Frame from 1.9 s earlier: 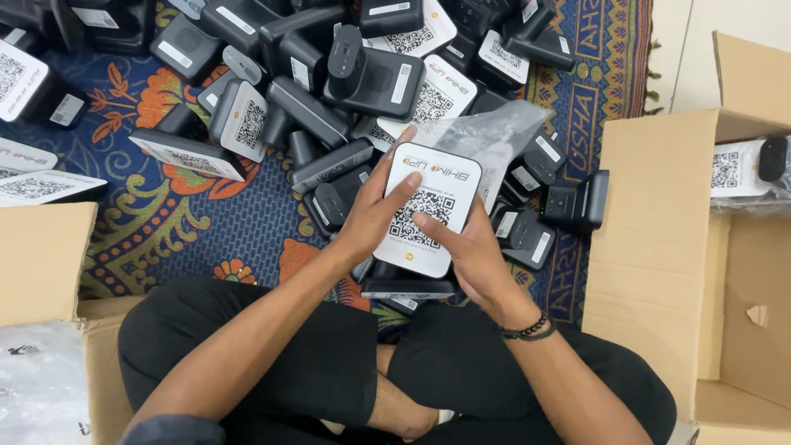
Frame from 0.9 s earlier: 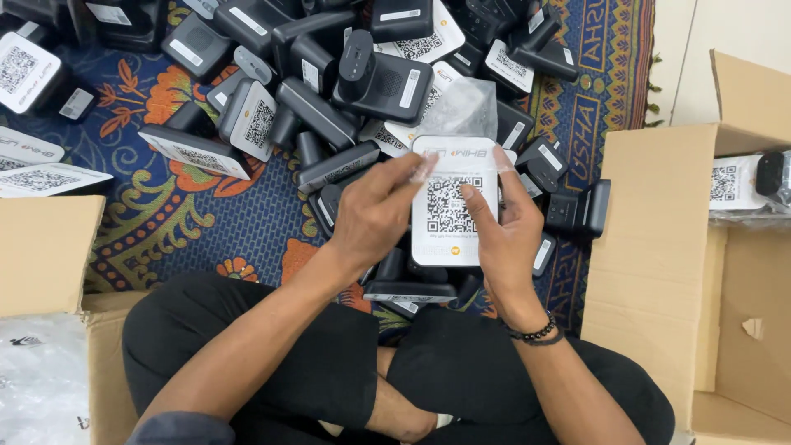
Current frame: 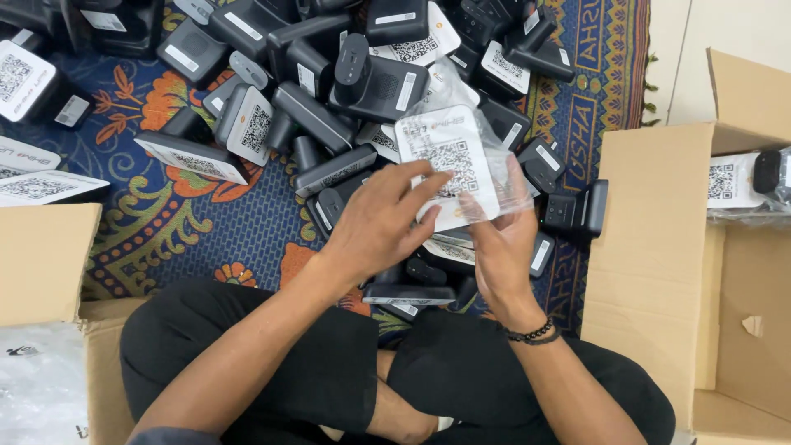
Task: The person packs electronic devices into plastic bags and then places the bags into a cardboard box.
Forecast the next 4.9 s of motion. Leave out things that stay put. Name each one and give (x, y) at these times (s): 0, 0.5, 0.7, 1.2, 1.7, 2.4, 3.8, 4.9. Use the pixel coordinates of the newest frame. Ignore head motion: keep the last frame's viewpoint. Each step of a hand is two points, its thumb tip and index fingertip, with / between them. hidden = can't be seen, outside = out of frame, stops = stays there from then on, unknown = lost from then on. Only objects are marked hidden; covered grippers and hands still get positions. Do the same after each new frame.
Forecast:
black payment device with white QR code face: (447, 169) (415, 164) (398, 170) (440, 160) (451, 154) (465, 134) (376, 210) (383, 171)
clear plastic bag: (457, 146) (411, 143) (400, 167) (441, 166) (451, 156) (469, 134) (393, 191) (395, 185)
left hand: (437, 214)/(445, 174) (435, 226)/(446, 211) (445, 254)/(461, 241) (438, 243)/(439, 231) (408, 210)/(401, 209) (391, 192)/(403, 188) (341, 140)/(373, 127) (320, 207)/(410, 135)
right hand: (461, 202)/(501, 155) (448, 209)/(458, 163) (437, 201)/(434, 162) (467, 197)/(458, 176) (479, 199)/(460, 176) (478, 194)/(477, 164) (436, 239)/(452, 199) (443, 216)/(411, 189)

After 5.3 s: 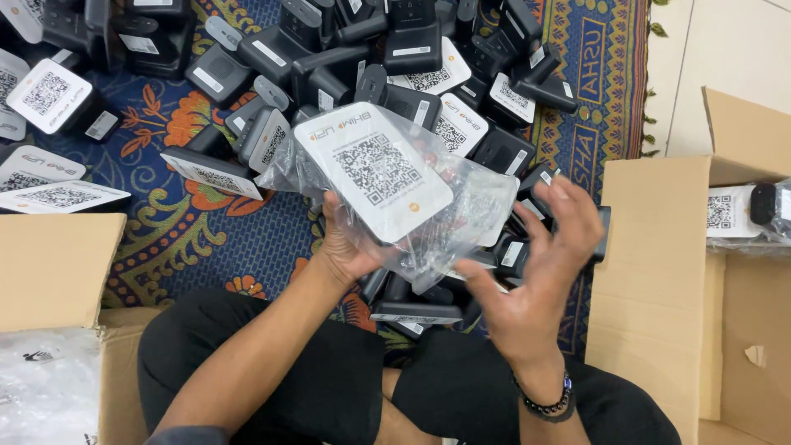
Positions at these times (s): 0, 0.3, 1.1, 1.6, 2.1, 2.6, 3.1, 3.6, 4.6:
black payment device with white QR code face: (374, 172) (378, 181) (391, 196) (387, 193) (386, 192) (396, 201) (404, 212) (397, 200) (393, 193)
clear plastic bag: (393, 188) (369, 195) (376, 200) (377, 203) (374, 200) (384, 208) (393, 216) (386, 207) (387, 198)
left hand: (325, 196)/(405, 163) (326, 177)/(420, 160) (350, 196)/(434, 183) (344, 184)/(426, 178) (341, 179)/(427, 184) (352, 189)/(439, 198) (390, 220)/(438, 228) (371, 210)/(425, 209) (401, 230)/(425, 203)
right hand: (475, 240)/(538, 195) (448, 268)/(435, 250) (378, 278)/(381, 252) (401, 268)/(416, 254) (393, 265)/(384, 240) (420, 242)/(465, 246) (435, 250)/(447, 215) (432, 249)/(429, 229) (471, 241)/(448, 222)

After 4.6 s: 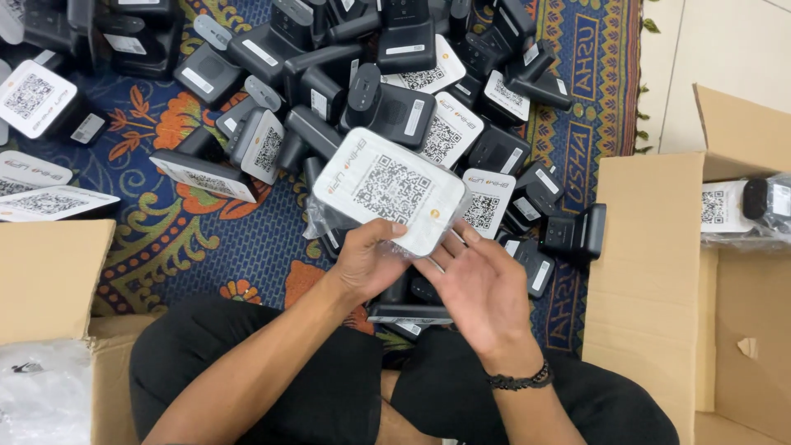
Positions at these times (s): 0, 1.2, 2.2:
black payment device with white QR code face: (389, 190) outside (707, 206)
clear plastic bag: (383, 195) outside (709, 207)
left hand: (398, 228)/(422, 200) (758, 239)/(747, 166) (685, 253)/(724, 201)
right hand: (469, 237)/(445, 219) outside (690, 219)/(700, 209)

